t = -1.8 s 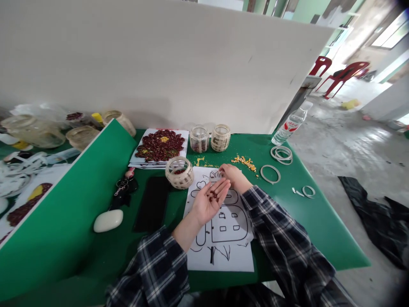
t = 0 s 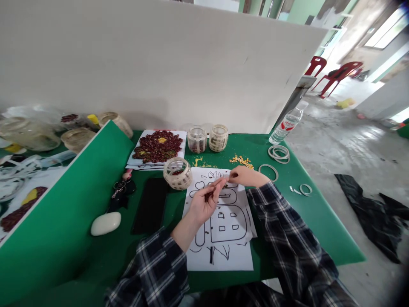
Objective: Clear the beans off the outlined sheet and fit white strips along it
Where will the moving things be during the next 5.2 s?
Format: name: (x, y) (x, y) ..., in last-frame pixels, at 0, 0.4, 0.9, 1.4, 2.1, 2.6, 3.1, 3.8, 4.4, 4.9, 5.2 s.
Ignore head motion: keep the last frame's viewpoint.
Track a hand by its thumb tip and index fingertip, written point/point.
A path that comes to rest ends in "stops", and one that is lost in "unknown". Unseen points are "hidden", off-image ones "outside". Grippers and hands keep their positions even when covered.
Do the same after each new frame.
handful of dark red beans: (209, 195) (209, 195) (209, 196) (209, 195) (209, 195) (209, 195) (210, 195) (213, 198) (215, 201) (215, 201) (209, 197)
right hand: (230, 179)/(232, 183) (232, 173)/(231, 174) (230, 176)/(230, 178) (233, 178)/(234, 171) (220, 170)/(230, 170) unknown

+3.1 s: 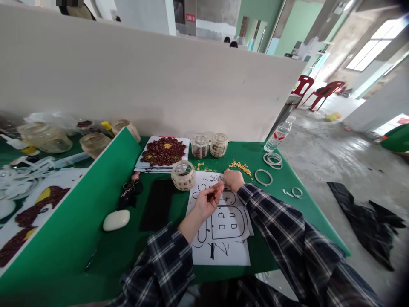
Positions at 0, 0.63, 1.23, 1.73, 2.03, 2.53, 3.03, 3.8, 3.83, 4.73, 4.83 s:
right hand: (226, 177)/(227, 176) (220, 193)/(223, 195) (239, 183)/(234, 181) (237, 183)/(234, 180) (230, 185)/(229, 184) (228, 181)/(225, 181) (224, 182)/(222, 177) (219, 179)/(217, 178) (218, 179)/(216, 178) (219, 172)/(223, 174) (216, 176)/(221, 177)

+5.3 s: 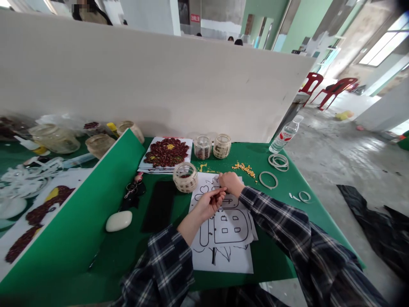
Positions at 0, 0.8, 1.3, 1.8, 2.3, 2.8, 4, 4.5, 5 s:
left hand: (220, 192)/(225, 188) (220, 193)/(224, 188) (215, 187)/(210, 193) (213, 187)/(222, 184) (216, 190)/(220, 185) (212, 186)/(216, 183) stops
right hand: (222, 181)/(221, 181) (226, 177)/(227, 180) (231, 174)/(229, 172) (228, 174)/(226, 175) (226, 178)/(223, 178) (220, 183)/(218, 183) (234, 189)/(231, 189) (230, 188)/(226, 189) (224, 190)/(224, 188)

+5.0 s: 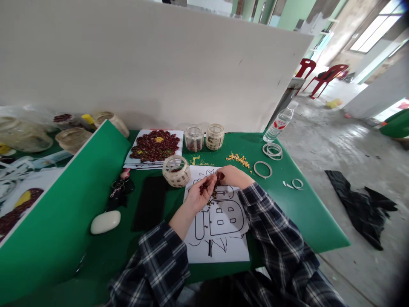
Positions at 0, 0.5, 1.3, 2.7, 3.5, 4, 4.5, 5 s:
left hand: (206, 179)/(212, 173) (206, 179)/(212, 174) (205, 179)/(210, 173) (199, 177)/(199, 175) (202, 176)/(209, 171) (201, 177)/(202, 177) (203, 178)/(209, 174) (200, 181)/(201, 173)
right hand: (219, 182)/(219, 180) (219, 182)/(219, 183) (221, 183)/(221, 181) (218, 180)/(218, 182) (220, 177)/(218, 179) (206, 187)/(203, 188) (215, 177)/(213, 176) (224, 183)/(221, 182)

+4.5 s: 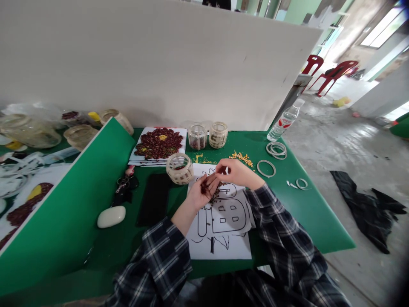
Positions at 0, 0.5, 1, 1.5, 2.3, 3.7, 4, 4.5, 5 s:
handful of dark red beans: (205, 188) (198, 185) (198, 185) (198, 185) (197, 185) (208, 188) (208, 187) (204, 185) (200, 183)
left hand: (206, 176)/(211, 172) (203, 179)/(204, 171) (203, 177)/(204, 170) (203, 176)/(205, 170) (204, 176)/(204, 171) (210, 177)/(213, 175) (210, 176)/(216, 174) (200, 175)/(195, 183) (204, 173)/(199, 181)
right hand: (218, 175)/(216, 175) (226, 181)/(224, 180) (229, 184)/(223, 184) (230, 182)/(226, 181) (223, 185)/(219, 186) (217, 186)/(212, 187) (221, 176)/(215, 177) (223, 182)/(220, 182) (222, 181)/(221, 182)

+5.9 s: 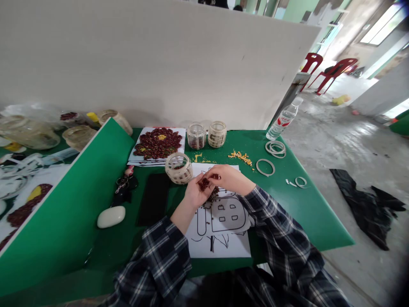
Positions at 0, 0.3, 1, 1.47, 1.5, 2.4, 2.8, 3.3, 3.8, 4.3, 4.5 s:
left hand: (203, 175)/(208, 170) (201, 174)/(207, 166) (200, 173)/(206, 166) (200, 174)/(205, 167) (200, 174)/(205, 167) (208, 175)/(212, 172) (203, 174)/(198, 179) (201, 172)/(196, 181) (201, 173)/(196, 181) (200, 174)/(201, 171) (204, 176)/(206, 172)
right hand: (211, 178)/(207, 181) (223, 184)/(223, 187) (218, 185)/(217, 187) (216, 185)/(214, 183) (216, 185)/(214, 183) (219, 173)/(215, 172) (222, 174)/(219, 174) (218, 176)/(212, 178) (216, 180)/(213, 180) (222, 179)/(219, 177) (215, 180)/(212, 178)

